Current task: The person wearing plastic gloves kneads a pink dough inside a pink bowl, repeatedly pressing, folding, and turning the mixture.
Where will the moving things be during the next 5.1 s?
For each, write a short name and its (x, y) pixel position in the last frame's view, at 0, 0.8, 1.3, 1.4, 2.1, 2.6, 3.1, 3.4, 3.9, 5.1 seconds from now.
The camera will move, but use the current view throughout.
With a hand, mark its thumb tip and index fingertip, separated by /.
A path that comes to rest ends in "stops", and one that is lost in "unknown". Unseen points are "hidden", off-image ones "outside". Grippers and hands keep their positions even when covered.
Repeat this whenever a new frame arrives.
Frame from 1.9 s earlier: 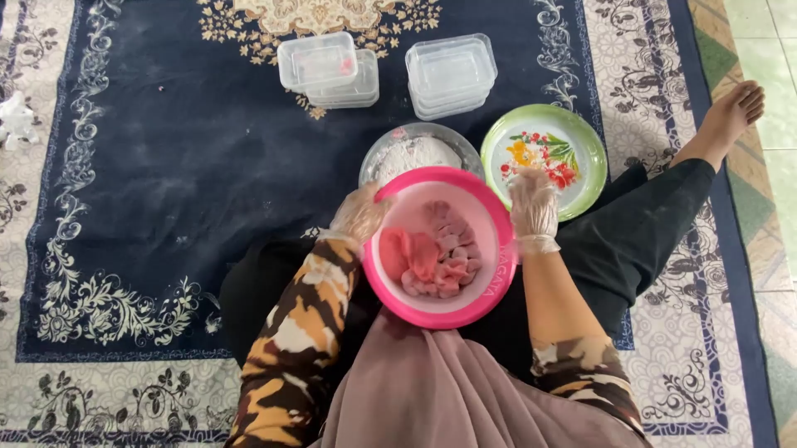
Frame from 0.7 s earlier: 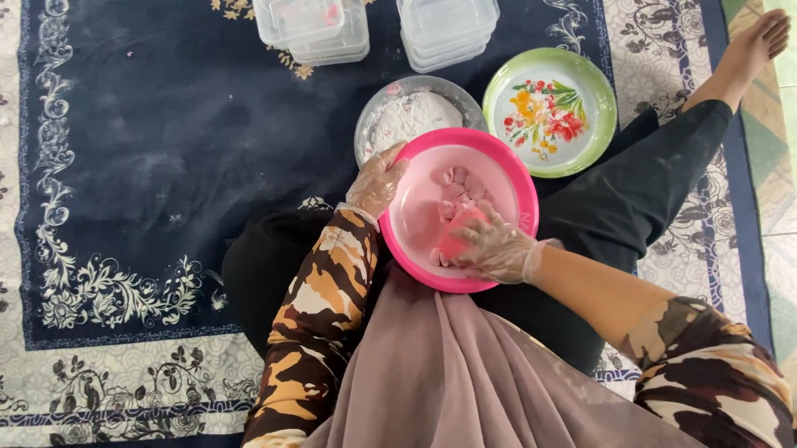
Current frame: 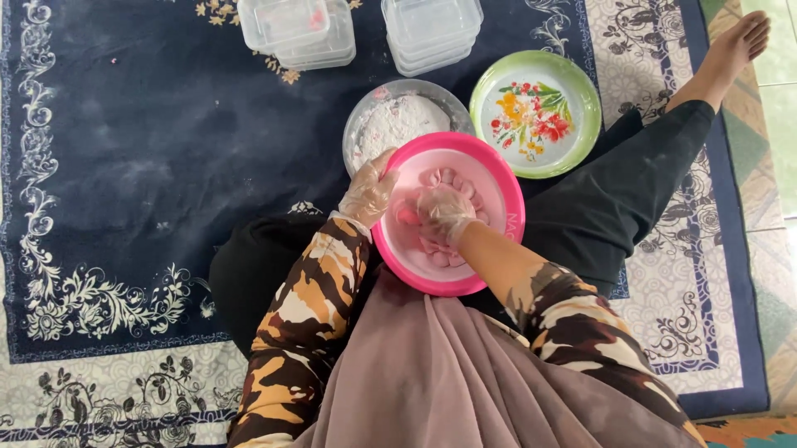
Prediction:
pink dough: (442, 219) (450, 223) (455, 217) (454, 217) (450, 215) (456, 221) (441, 223) (431, 228) (440, 232) (443, 202)
left hand: (400, 165)/(399, 148) (394, 165)/(394, 142) (394, 164)/(395, 141) (396, 164)/(395, 142) (399, 162)/(400, 140) (401, 162)/(400, 140) (401, 170)/(403, 147) (396, 173)/(398, 149) (399, 156)/(394, 161) (404, 194)/(392, 166)
right hand: (404, 216)/(421, 207) (456, 258)/(447, 236) (457, 229)/(433, 202) (465, 231)/(439, 204) (450, 229)/(444, 218) (467, 184)/(443, 158) (432, 167)/(427, 171) (388, 260)/(394, 240) (413, 268)/(399, 252) (439, 234)/(429, 219)

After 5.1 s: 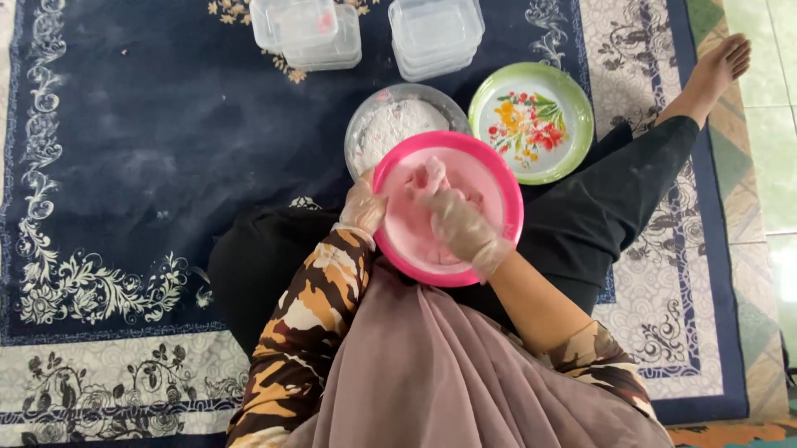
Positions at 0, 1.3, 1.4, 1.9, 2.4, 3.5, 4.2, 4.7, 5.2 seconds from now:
pink dough: (438, 199) (450, 237) (448, 235) (442, 221) (438, 210) (454, 219) (452, 225) (445, 219) (442, 213)
left hand: (402, 188)/(392, 163) (395, 185)/(396, 165) (395, 170)/(394, 164) (393, 187)/(391, 168) (391, 192)/(390, 173) (410, 194)/(409, 162) (399, 186)/(395, 164) (401, 171)/(398, 166) (412, 180)/(409, 168)
right hand: (434, 229)/(425, 215) (449, 273)/(428, 261) (436, 271)/(420, 259) (402, 246)/(404, 228) (390, 197)/(395, 177) (457, 179)/(455, 175) (435, 268)/(417, 248) (410, 247)/(418, 226) (411, 200)/(427, 192)

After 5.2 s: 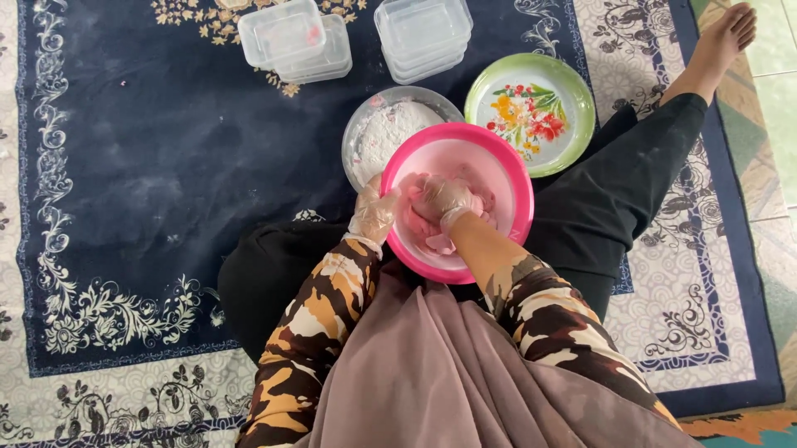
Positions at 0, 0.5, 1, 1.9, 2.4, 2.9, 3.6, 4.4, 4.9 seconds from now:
pink dough: (446, 212) (446, 209) (450, 205) (439, 215) (431, 209) (442, 212) (445, 199) (442, 213) (427, 230)
left hand: (411, 181)/(407, 169) (397, 187)/(396, 168) (400, 183)/(394, 167) (399, 187)/(394, 169) (406, 184)/(400, 166) (392, 186)/(388, 167) (405, 183)/(401, 163) (404, 187)/(402, 166) (396, 186)/(396, 170)
right hand: (413, 201)/(430, 192) (425, 190)/(431, 182) (454, 255)/(457, 248) (439, 258)/(468, 193) (457, 220)/(459, 199) (479, 196)/(473, 205) (413, 228)/(408, 227) (446, 162)/(448, 155) (414, 235)/(398, 200)

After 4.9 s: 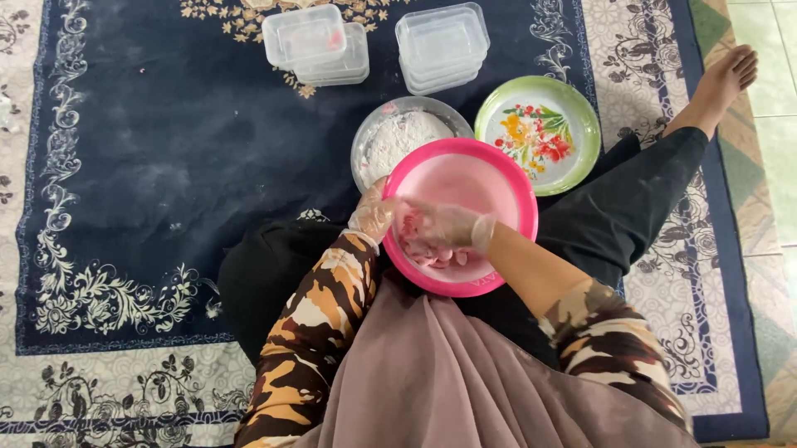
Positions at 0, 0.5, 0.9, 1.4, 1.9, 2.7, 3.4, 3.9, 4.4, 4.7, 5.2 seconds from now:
pink dough: (431, 236) (441, 247) (443, 236) (434, 220) (445, 241) (437, 248) (464, 233) (457, 223) (457, 216) (447, 215) (454, 223)
right hand: (418, 241)/(405, 206) (432, 275)/(411, 256) (407, 247)/(411, 233) (435, 200)/(435, 199) (417, 243)/(422, 237) (422, 257)/(416, 245) (442, 268)/(437, 255) (409, 204)/(421, 223) (416, 179)/(425, 178) (427, 217)/(435, 194) (466, 210)/(457, 210)

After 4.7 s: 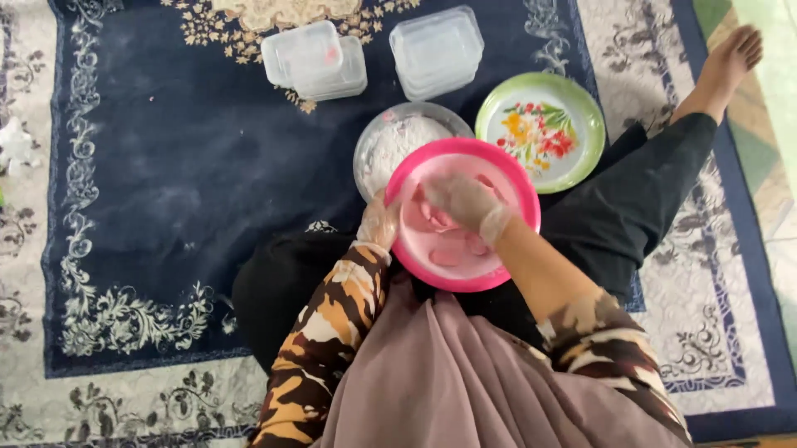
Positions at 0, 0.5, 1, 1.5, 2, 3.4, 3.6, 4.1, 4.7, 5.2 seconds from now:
pink dough: (451, 214) (458, 222) (442, 227) (465, 234) (459, 225) (455, 225) (449, 227) (459, 228) (472, 224) (466, 216)
left hand: (398, 192)/(399, 187) (411, 187)/(407, 176) stops
right hand: (430, 218)/(437, 194) (468, 208)/(459, 209) (408, 244)/(412, 236) (455, 274)/(438, 261) (423, 254)/(428, 235) (464, 260)/(453, 250) (450, 202)/(456, 199) (418, 254)/(429, 255) (472, 265)/(460, 245) (431, 218)/(439, 212)

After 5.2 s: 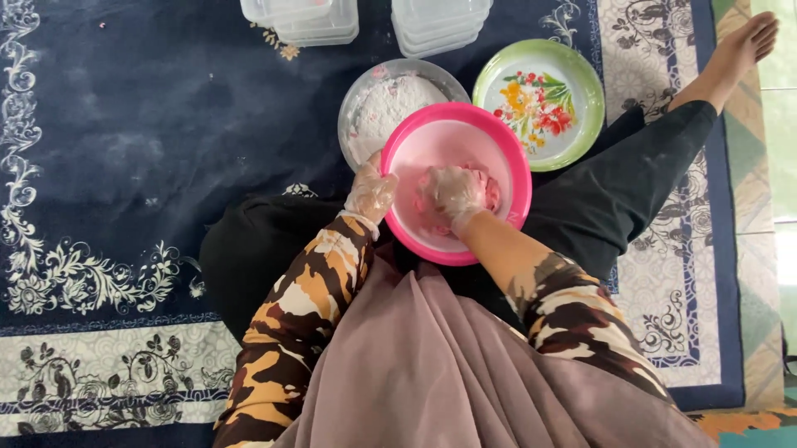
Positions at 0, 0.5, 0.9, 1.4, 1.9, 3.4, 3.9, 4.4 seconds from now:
pink dough: (461, 197) (453, 186) (469, 183) (453, 195) (440, 201) (437, 202) (454, 201) (450, 199)
left hand: (397, 174)/(402, 149) (395, 176)/(401, 157) (403, 178)/(400, 138) (408, 176)/(412, 137) (408, 179)/(409, 137) (410, 168)/(402, 145) (413, 170)/(412, 141) (416, 169)/(414, 136)
right hand: (423, 196)/(433, 191) (429, 166)/(452, 150) (470, 161)/(484, 155) (474, 217)/(477, 202) (430, 168)/(430, 160) (402, 195)/(410, 185) (452, 188)/(447, 151) (432, 208)/(429, 185)

